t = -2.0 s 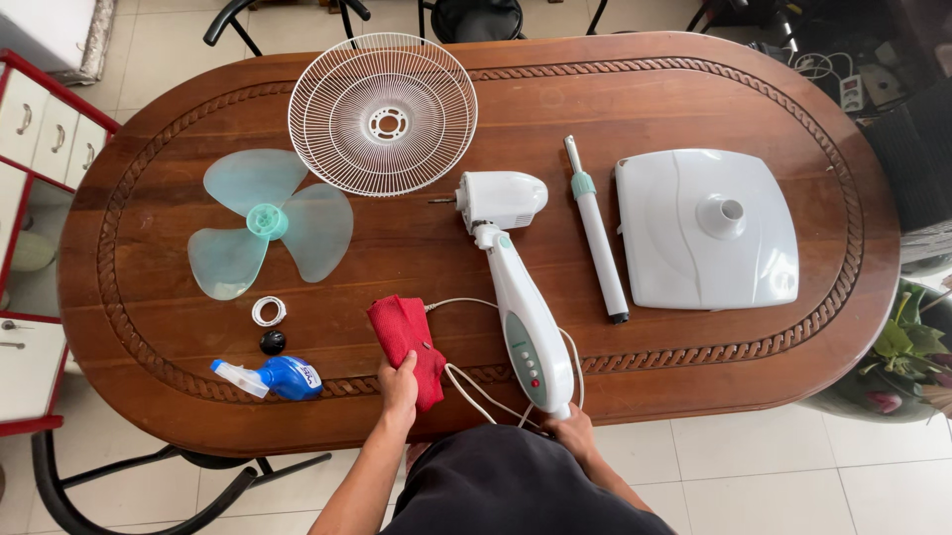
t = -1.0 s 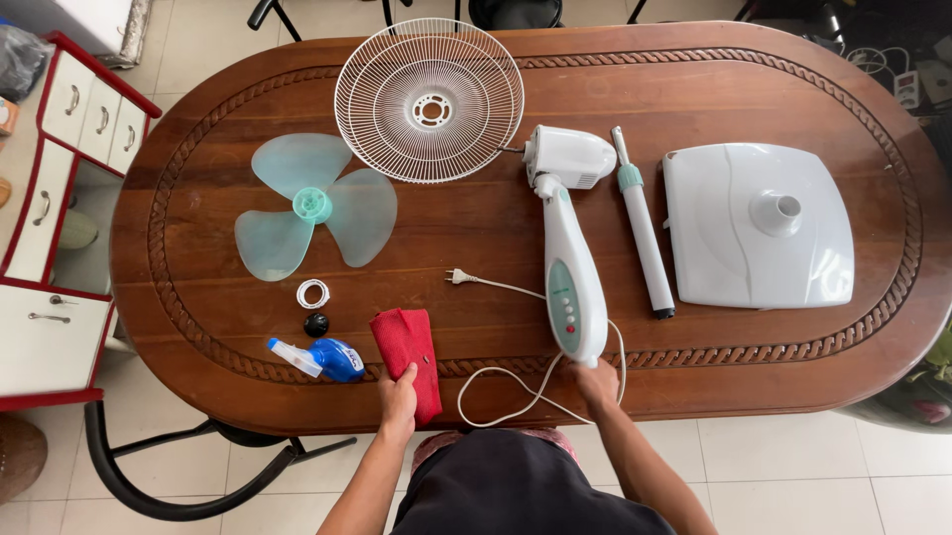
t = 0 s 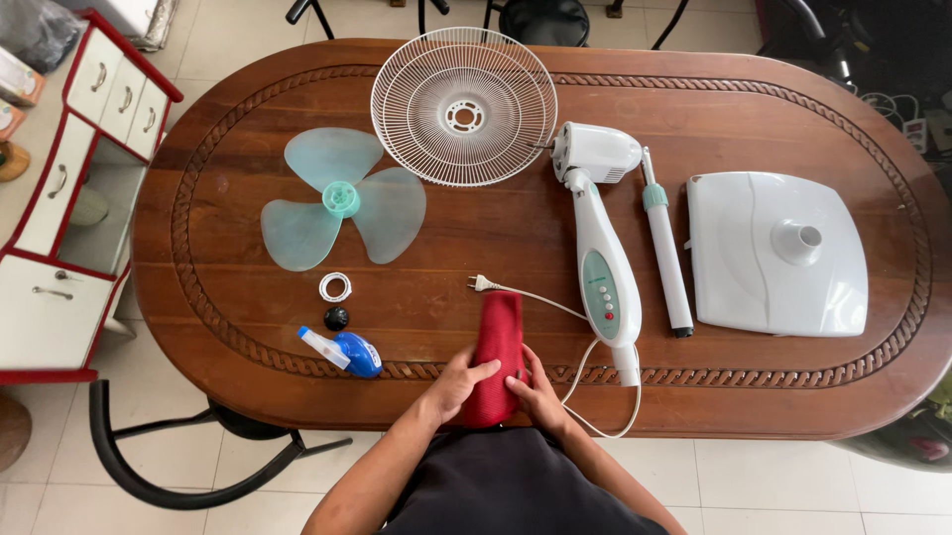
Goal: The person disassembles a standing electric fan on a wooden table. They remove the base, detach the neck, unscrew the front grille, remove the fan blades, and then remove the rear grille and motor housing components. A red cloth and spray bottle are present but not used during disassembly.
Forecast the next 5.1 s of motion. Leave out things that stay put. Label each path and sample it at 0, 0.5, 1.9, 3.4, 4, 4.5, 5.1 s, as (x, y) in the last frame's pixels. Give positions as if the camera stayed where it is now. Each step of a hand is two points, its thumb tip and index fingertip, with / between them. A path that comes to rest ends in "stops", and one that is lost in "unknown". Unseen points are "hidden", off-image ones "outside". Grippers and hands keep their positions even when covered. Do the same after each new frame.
red cloth: (495, 357) (533, 379) (571, 373) (610, 298) (508, 342) (550, 340) (494, 340)
left hand: (492, 360)/(496, 343) (451, 370)/(440, 329) (570, 370)/(573, 359) (611, 283)/(607, 278) (513, 337)/(503, 325) (550, 355)/(541, 321) (486, 358)/(476, 328)
right hand: (512, 380)/(519, 349) (543, 383)/(548, 370) (625, 394)/(645, 377) (646, 306)/(630, 301) (675, 374)/(664, 367) (568, 354)/(551, 341) (516, 347)/(501, 337)

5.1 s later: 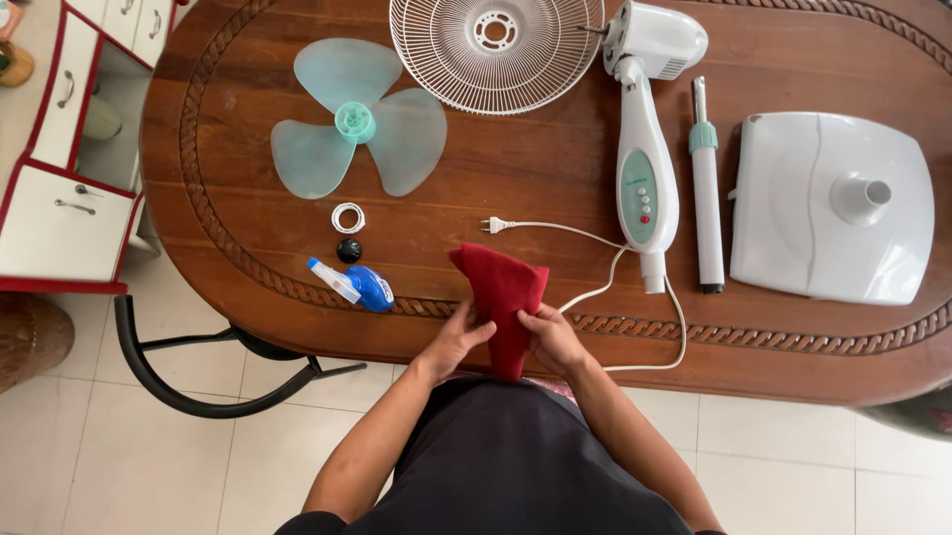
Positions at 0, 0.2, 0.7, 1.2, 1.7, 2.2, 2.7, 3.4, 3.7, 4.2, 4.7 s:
red cloth: (503, 302) (518, 291) (515, 290) (484, 313) (505, 302) (491, 313) (503, 295) (492, 317) (491, 320) (493, 318) (494, 327)
left hand: (493, 323)/(485, 286) (472, 299)/(467, 262) (456, 295)/(481, 283) (479, 300)/(497, 296) (470, 290)/(491, 293) (449, 284)/(465, 293) (504, 312)/(509, 289) (481, 308)/(491, 314) (479, 309)/(492, 313) (480, 304)/(494, 309) (473, 322)/(489, 308)
right hand: (525, 310)/(511, 298) (559, 290)/(535, 268) (571, 286)/(555, 267) (541, 305)/(543, 282) (541, 296)/(528, 288) (535, 312)/(524, 305) (522, 303)/(485, 292) (662, 407)/(663, 357) (727, 432)/(743, 435) (713, 531)/outside (541, 338)/(555, 276)

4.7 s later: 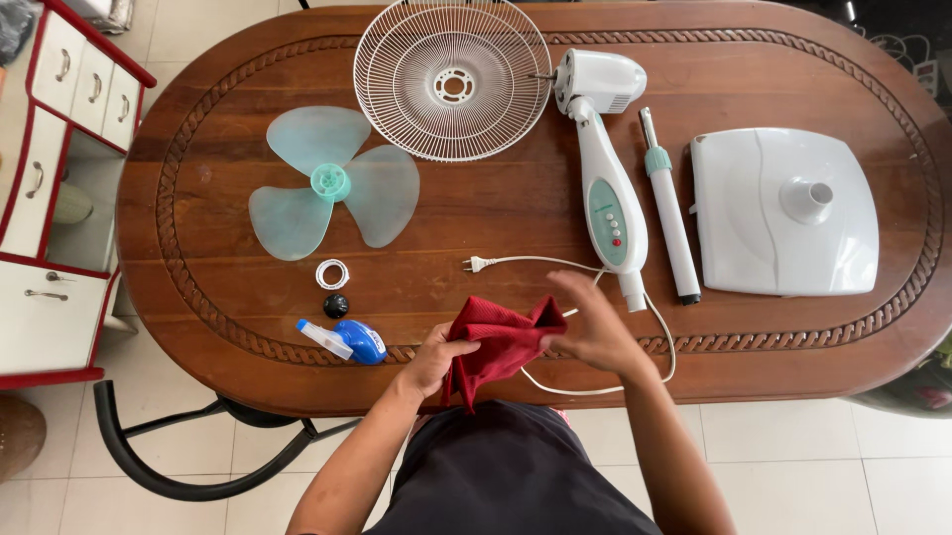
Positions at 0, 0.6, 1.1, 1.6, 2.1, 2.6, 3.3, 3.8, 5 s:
red cloth: (497, 345) (492, 372) (499, 372) (507, 373) (506, 369) (501, 364) (482, 355) (483, 341) (516, 389)
left hand: (475, 345)/(488, 329) (469, 363)/(465, 323) (477, 357)/(482, 351) (493, 380)/(489, 366) (480, 368)/(480, 360) (472, 361)/(477, 341) (469, 383)/(464, 376) (464, 365)/(454, 362) (490, 409)/(493, 398)
right hand: (543, 346)/(547, 286) (524, 383)/(518, 363) (522, 392)/(527, 381) (519, 381)/(524, 370) (532, 371)/(538, 360) (550, 349)/(539, 327) (526, 376)/(528, 363) (519, 371)/(520, 359) (549, 396)/(535, 388)

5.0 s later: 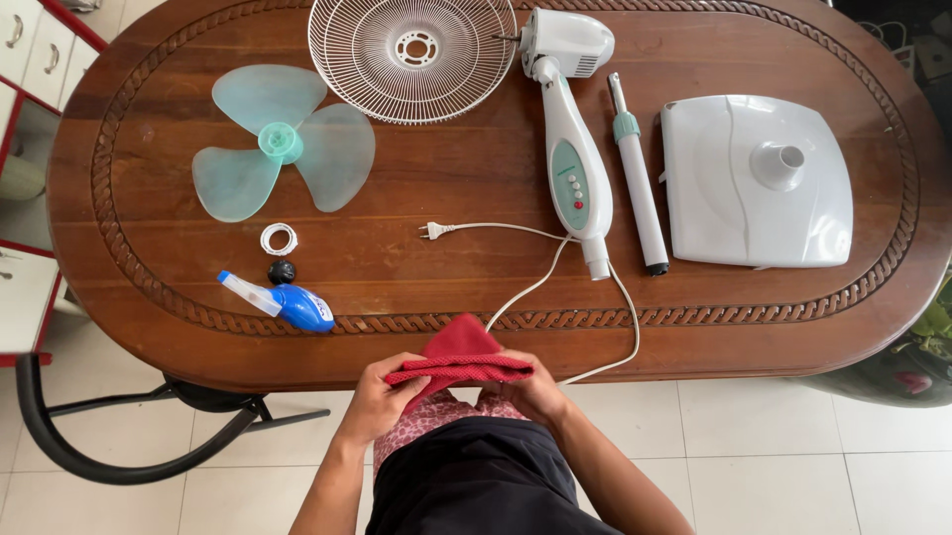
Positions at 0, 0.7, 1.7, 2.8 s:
red cloth: (460, 358) (496, 332) (525, 338) (585, 239)
blue spray bottle: (289, 305) (289, 305) (289, 305) (383, 323)
left hand: (428, 375)/(432, 365) (459, 373)/(430, 312) (320, 340)/(255, 334) (395, 315)/(384, 292)
right hand: (496, 367)/(484, 359) (502, 347)/(525, 311) (540, 343)/(537, 327) (609, 260)/(614, 223)

